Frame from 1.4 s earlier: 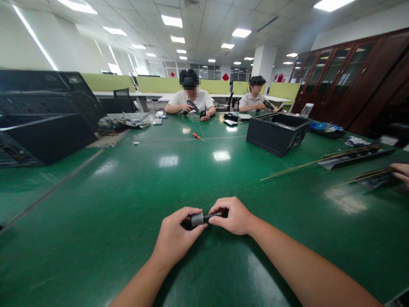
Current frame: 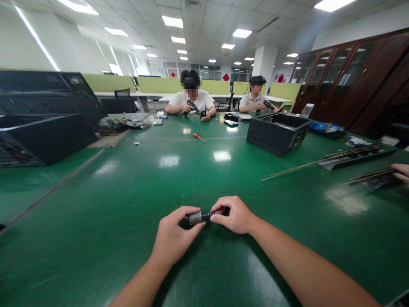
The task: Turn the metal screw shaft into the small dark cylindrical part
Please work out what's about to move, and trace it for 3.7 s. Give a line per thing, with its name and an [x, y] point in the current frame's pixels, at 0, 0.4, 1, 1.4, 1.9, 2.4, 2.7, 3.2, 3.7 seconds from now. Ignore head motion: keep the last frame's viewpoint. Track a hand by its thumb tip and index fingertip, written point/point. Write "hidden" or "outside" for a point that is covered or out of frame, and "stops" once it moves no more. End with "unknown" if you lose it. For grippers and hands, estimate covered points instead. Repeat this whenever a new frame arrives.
right hand: [211, 219]/[211, 216] [211, 219]/[211, 216] [211, 217]/[212, 215] [212, 217]/[212, 215] [213, 215]/[213, 213] [213, 214]/[214, 213] [214, 213]/[215, 212] stops

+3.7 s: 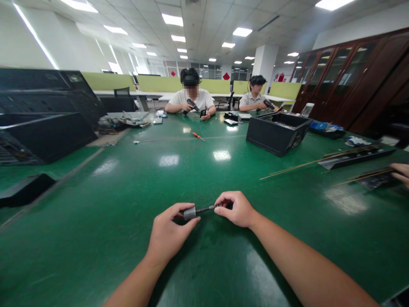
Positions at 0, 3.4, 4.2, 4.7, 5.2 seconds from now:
right hand: [215, 210]/[215, 209] [224, 195]/[210, 207] [221, 201]/[209, 210] [219, 202]/[209, 211] [214, 213]/[207, 202]

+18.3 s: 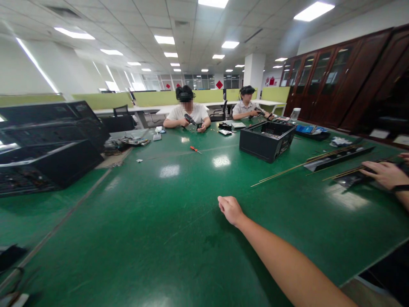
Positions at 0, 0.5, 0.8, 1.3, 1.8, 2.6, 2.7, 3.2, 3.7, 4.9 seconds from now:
right hand: [219, 197]/[222, 211] [217, 201]/[224, 211] [215, 211]/[220, 216] [213, 255]/[206, 234] [211, 257]/[205, 252] [213, 256]/[210, 252] [213, 256]/[210, 251] [214, 252]/[211, 250] [214, 251]/[213, 249] [216, 249]/[215, 248]

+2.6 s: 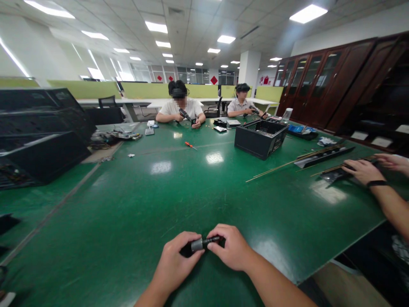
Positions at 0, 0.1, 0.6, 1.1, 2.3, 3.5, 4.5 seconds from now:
right hand: [210, 246]/[207, 243] [210, 246]/[207, 242] [210, 243]/[208, 241] [211, 242]/[209, 240] [212, 240]/[211, 239] [212, 239]/[212, 237] [214, 237]/[214, 234]

